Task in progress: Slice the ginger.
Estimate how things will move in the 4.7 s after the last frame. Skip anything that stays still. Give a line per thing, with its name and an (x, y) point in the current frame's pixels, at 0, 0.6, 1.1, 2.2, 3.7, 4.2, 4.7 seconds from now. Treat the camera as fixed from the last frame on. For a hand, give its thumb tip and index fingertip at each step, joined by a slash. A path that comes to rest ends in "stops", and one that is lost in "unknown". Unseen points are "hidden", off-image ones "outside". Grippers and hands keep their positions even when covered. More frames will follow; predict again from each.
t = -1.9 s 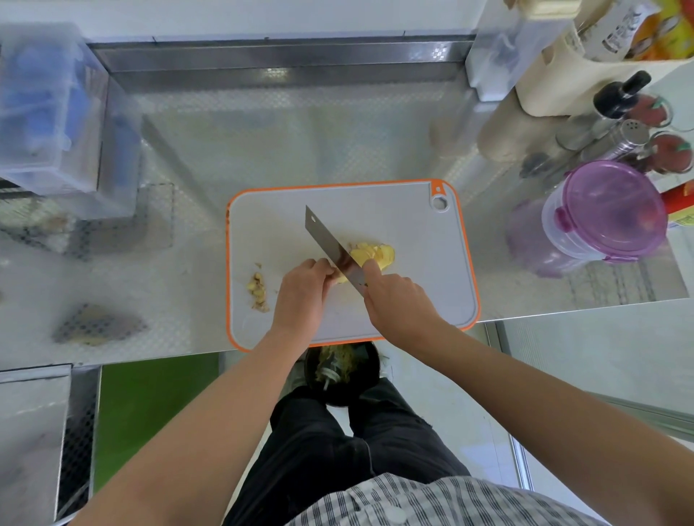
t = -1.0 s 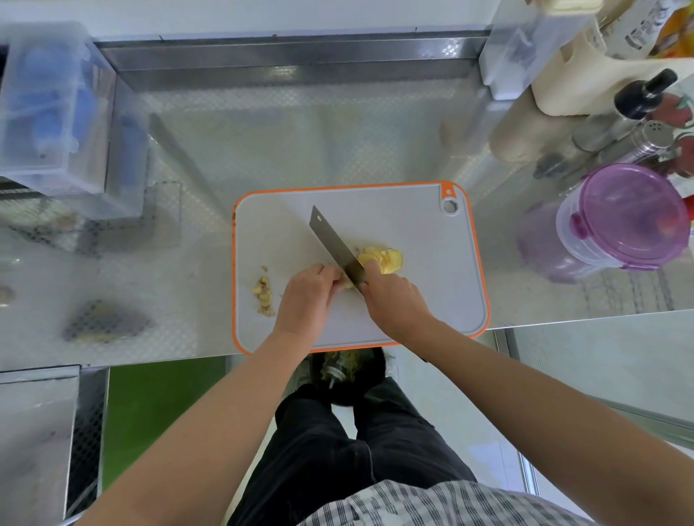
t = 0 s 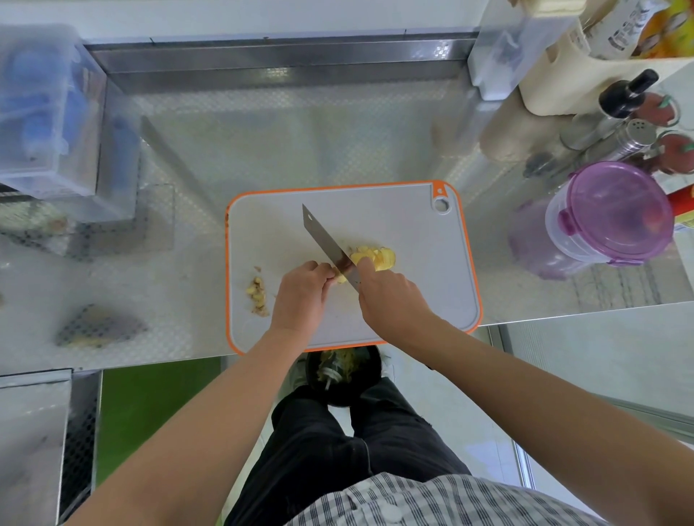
cleaver with black handle: (337, 254) (330, 251) (338, 239) (329, 249) (326, 243) (324, 244) (319, 242)
peeled ginger root: (339, 278) (340, 277) (341, 274) (338, 275) (334, 271) (330, 269) (326, 270)
left hand: (326, 282)/(331, 282) (326, 279)/(334, 279) (329, 282)/(328, 280) (325, 280)/(330, 282) (325, 272)/(329, 270) (322, 270)/(322, 269) (323, 274)/(321, 269)
right hand: (373, 284)/(366, 273) (365, 278)/(356, 266) (363, 271)/(368, 266) (367, 281)/(358, 269) (359, 276)/(354, 266) (360, 278)/(353, 267) (355, 274)/(345, 265)

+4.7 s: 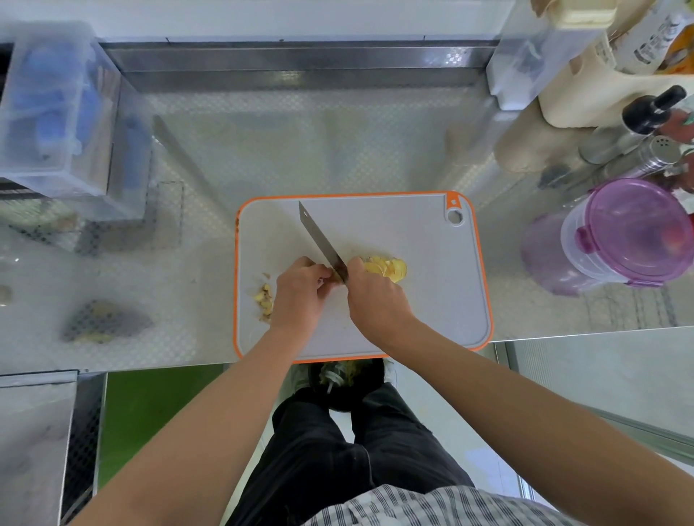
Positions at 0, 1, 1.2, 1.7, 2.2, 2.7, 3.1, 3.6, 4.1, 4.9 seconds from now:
right hand: (366, 285)/(356, 276) (359, 282)/(363, 272) (359, 288)/(362, 266) (361, 284)/(367, 278) (361, 288)/(362, 284) (349, 281)/(355, 281) (358, 284)/(365, 280) (359, 290)/(363, 284) (360, 290)/(365, 288) (353, 274)/(360, 275)

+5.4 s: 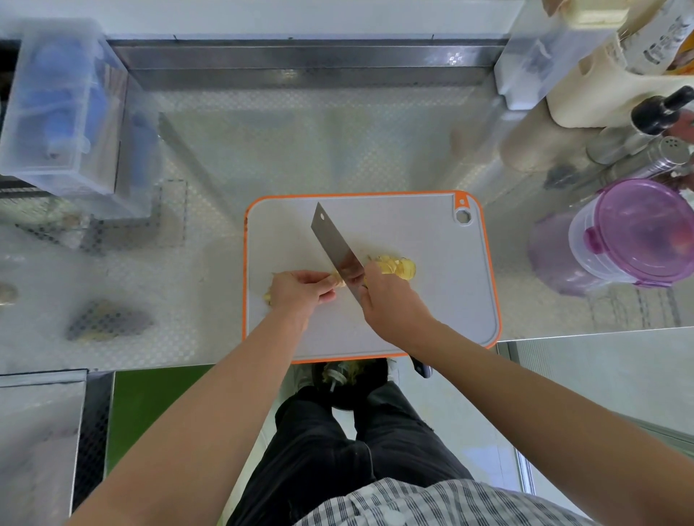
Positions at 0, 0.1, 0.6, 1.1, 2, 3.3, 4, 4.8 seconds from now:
cleaver with black handle: (344, 257) (339, 254) (331, 246) (339, 274) (333, 277) (322, 272) (330, 275) (326, 266)
peeled ginger root: (339, 281) (337, 281) (338, 282) (327, 295) (330, 297) stops
left hand: (337, 279)/(330, 277) (335, 280)/(329, 277) (338, 282)/(331, 279) (328, 289)/(322, 294) (333, 292)/(323, 293) (333, 297)/(325, 297) stops
right hand: (363, 285)/(369, 285) (360, 282)/(366, 283) (354, 279)/(356, 275) (360, 303)/(362, 284) (364, 303)/(360, 281) (354, 304)/(350, 290) (358, 306)/(356, 284) (349, 295)/(352, 285)

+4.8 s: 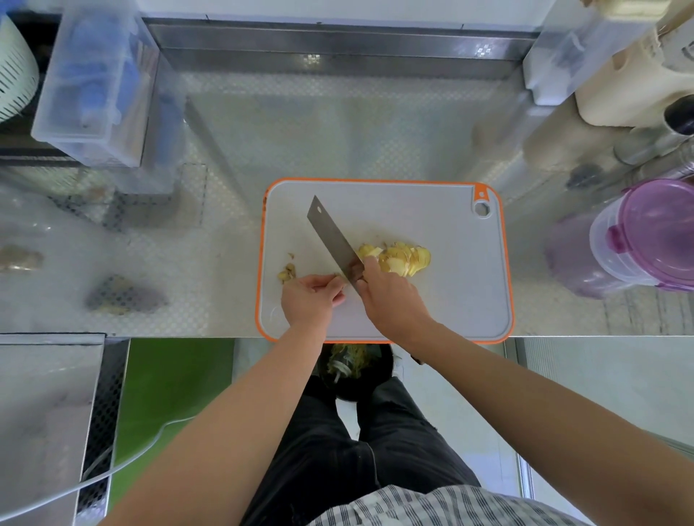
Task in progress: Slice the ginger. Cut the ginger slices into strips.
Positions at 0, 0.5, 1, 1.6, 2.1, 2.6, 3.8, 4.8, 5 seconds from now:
cleaver with black handle: (342, 248) (343, 260) (338, 251) (345, 260) (341, 259) (355, 234) (443, 199) (436, 188) (396, 198)
pile of ginger slices: (397, 258) (397, 258) (397, 258) (397, 258) (397, 258) (397, 258) (345, 234) (334, 225) (334, 225)
left hand: (342, 281)/(339, 282) (338, 282)/(338, 282) (340, 281)/(340, 281) (338, 281)/(338, 283) (337, 281)/(337, 283) (340, 275)/(336, 279) (414, 272)/(411, 232) (396, 208)/(390, 201) (360, 190)/(392, 200)
right hand: (363, 278)/(366, 269) (368, 291)/(368, 272) (358, 279)/(361, 270) (364, 292)/(370, 274) (366, 292)/(366, 280) (368, 267)/(374, 263) (472, 237)/(471, 221) (451, 232)/(459, 228) (419, 234)/(417, 241)

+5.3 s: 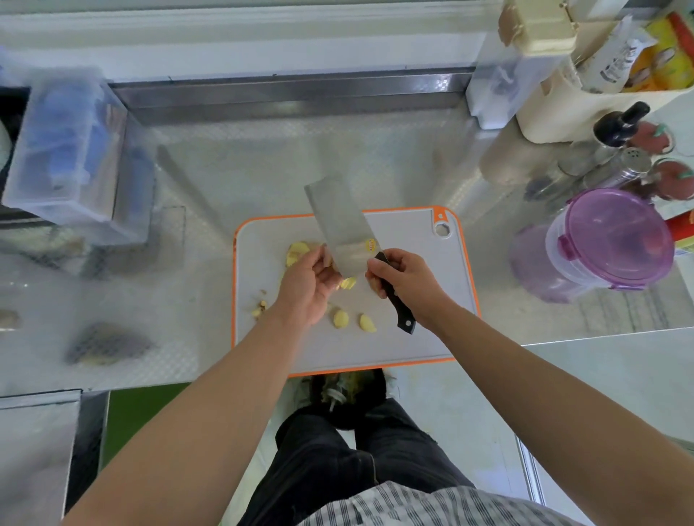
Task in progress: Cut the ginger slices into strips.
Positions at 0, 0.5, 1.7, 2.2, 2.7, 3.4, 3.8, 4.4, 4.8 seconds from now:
cleaver with black handle: (348, 232) (363, 239) (412, 238) stops
small stack of ginger slices: (380, 285) (380, 285) (380, 282) (384, 283) (388, 280) (386, 278) (384, 277) (356, 249) (360, 247)
left hand: (320, 250)/(335, 249) (343, 248)/(361, 255) (345, 296)/(349, 275) (354, 291)/(360, 272) (383, 294)/(382, 270) (379, 297)/(376, 270) (369, 287)/(370, 265) (331, 280)/(330, 256) (332, 290)/(326, 264)
right hand: (369, 262)/(370, 272) (385, 267)/(379, 276) (375, 281)/(392, 268) (388, 294)/(387, 281) (410, 280)/(401, 260) (391, 278)/(395, 263) (387, 276)/(390, 270) (361, 250)/(356, 244) (337, 275)/(349, 269)

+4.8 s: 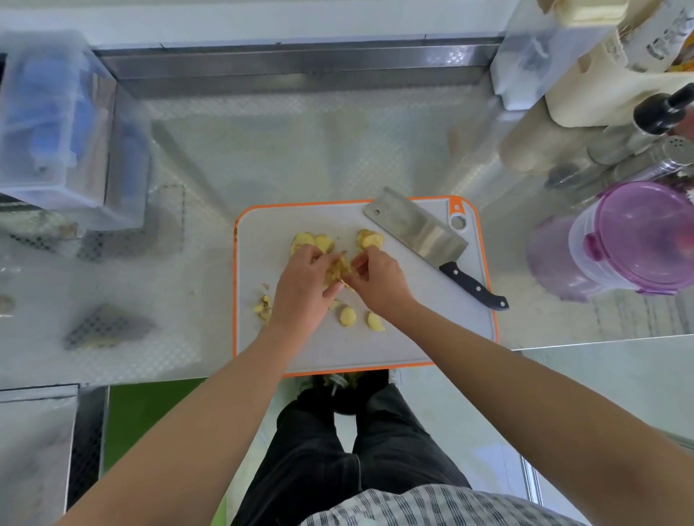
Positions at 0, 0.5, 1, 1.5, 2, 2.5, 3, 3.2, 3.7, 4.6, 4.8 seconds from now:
small stack of ginger slices: (338, 268) (355, 272) (381, 273) (374, 273) (367, 269) (369, 261) (346, 245) (347, 240) (345, 226) stops
oval ginger slice: hidden hidden hidden hidden hidden hidden (338, 275) (338, 275) (338, 275) (363, 282) (376, 300)
round ginger slice: (347, 316) (347, 316) (347, 316) (347, 316) (347, 316) (347, 316) (347, 316) (347, 316) (347, 316) (344, 327) (349, 338)
left hand: (339, 286)/(334, 259) (346, 285)/(338, 249) (344, 279)/(340, 250) (364, 267)/(369, 265) (356, 263)/(357, 260) (363, 259)/(369, 250) (340, 243)/(338, 241) (341, 236)/(334, 230) (336, 230)/(335, 206) (350, 318)/(343, 301) (348, 320)/(344, 311)
right hand: (345, 270)/(357, 263) (367, 272)/(369, 265) (391, 276)/(390, 266) (405, 263)/(404, 261) (414, 268)/(414, 264) (377, 260)/(368, 265) (371, 252)/(373, 223) (377, 245)/(373, 228) (373, 249)/(373, 232) (372, 287)/(368, 276) (385, 297)/(380, 293)

